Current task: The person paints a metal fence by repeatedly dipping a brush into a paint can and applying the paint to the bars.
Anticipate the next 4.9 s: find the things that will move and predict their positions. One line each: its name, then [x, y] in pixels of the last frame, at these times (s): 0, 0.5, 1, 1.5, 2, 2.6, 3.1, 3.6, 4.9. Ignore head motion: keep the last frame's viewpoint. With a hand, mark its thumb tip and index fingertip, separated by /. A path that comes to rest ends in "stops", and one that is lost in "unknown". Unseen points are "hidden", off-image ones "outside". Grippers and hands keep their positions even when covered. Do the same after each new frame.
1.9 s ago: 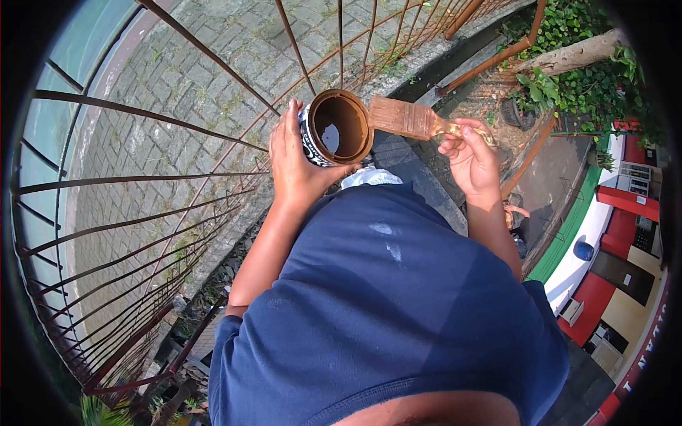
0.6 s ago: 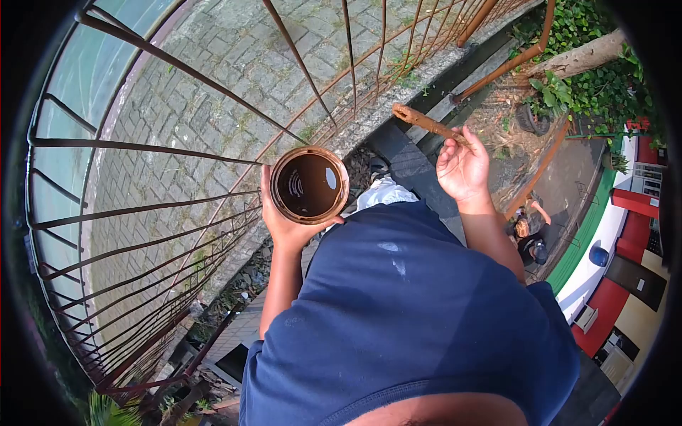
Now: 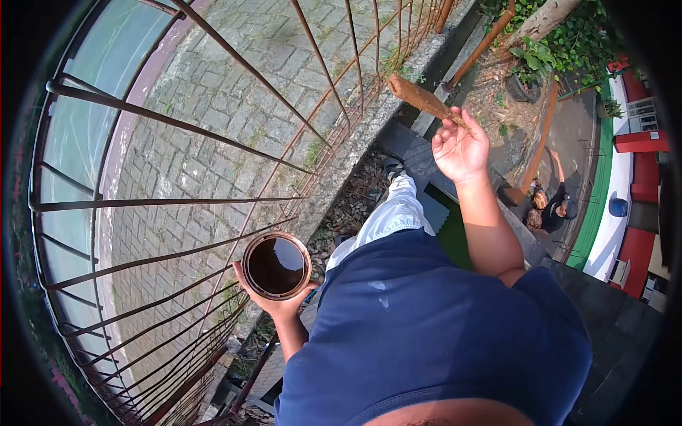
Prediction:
open can of brown paint: [276, 265] [277, 268] [306, 231] [333, 197] [352, 175] [350, 184] [348, 189] [341, 186] [376, 148]
wooden-handled paintbrush: [428, 102] [405, 30] [396, 47] [406, 38] [401, 65] [410, 71] [418, 22] [403, 16] outside
left hand: [318, 286]/[231, 261] [311, 295]/[235, 253] [341, 257]/[264, 214] [366, 226]/[293, 178] [383, 202]/[323, 158] [385, 215]/[313, 165] [384, 221]/[304, 170] [380, 219]/[292, 166] [424, 175]/[314, 134]
right hand: [466, 111]/[457, 109] [439, 51]/[431, 45] [420, 62]/[415, 56] [420, 48]/[416, 44] [416, 71]/[412, 68] [417, 73]/[415, 70] [434, 29]/[428, 25] [415, 22]/[412, 19] outside

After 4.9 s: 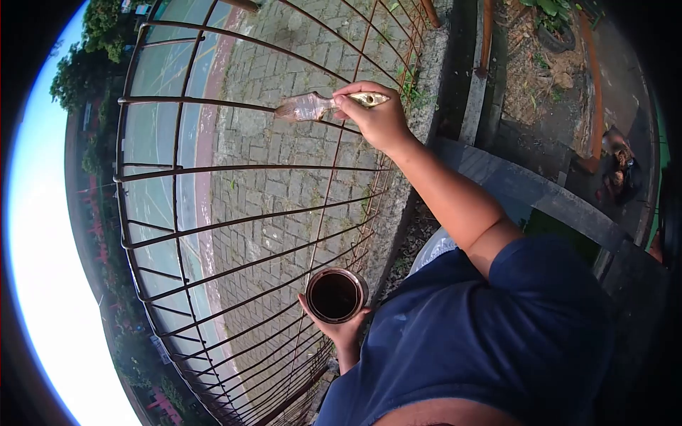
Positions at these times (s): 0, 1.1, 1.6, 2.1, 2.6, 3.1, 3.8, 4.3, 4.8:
open can of brown paint: [336, 295] [344, 302] [343, 300] [346, 300] [347, 299] [346, 299] [336, 315] [332, 337] [340, 346]
wooden-handled paintbrush: [327, 103] [401, 136] [370, 154] [372, 166] [396, 90] [424, 95] [477, 157] [471, 250] [449, 291]
left hand: [372, 311]/[296, 293] [378, 315]/[304, 304] [375, 312]/[305, 303] [379, 312]/[307, 301] [380, 312]/[307, 301] [379, 311]/[306, 298] [365, 333]/[303, 310] [352, 354]/[309, 326] [360, 360]/[313, 337]
right hand: [337, 99]/[333, 96] [409, 133]/[407, 130] [376, 167]/[375, 160] [380, 170]/[378, 164] [398, 94]/[399, 88] [435, 95]/[434, 95] [496, 163]/[494, 159] [490, 264]/[490, 256] [469, 306]/[468, 296]

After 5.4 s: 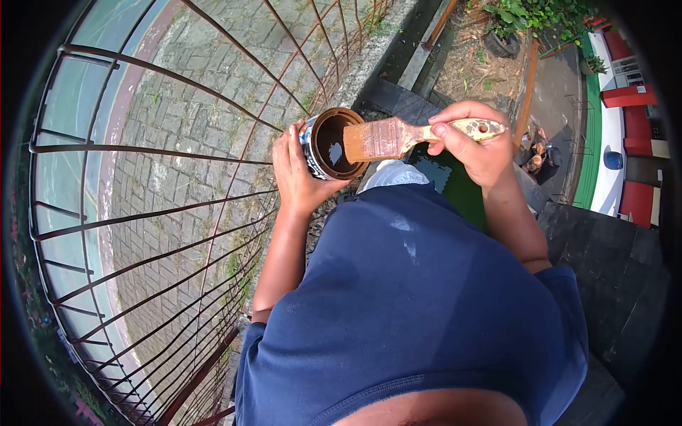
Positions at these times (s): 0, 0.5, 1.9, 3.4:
open can of brown paint: [335, 144] [337, 143] [334, 148] [302, 137]
wooden-handled paintbrush: [416, 135] [377, 128] [391, 133] [346, 93]
left hand: [351, 171]/[290, 121] [353, 168]/[299, 123] [355, 175]/[293, 130] [338, 154]/[240, 155]
right hand: [433, 127]/[432, 123] [360, 129]/[370, 126] [415, 122]/[410, 122] [365, 63]/[360, 67]

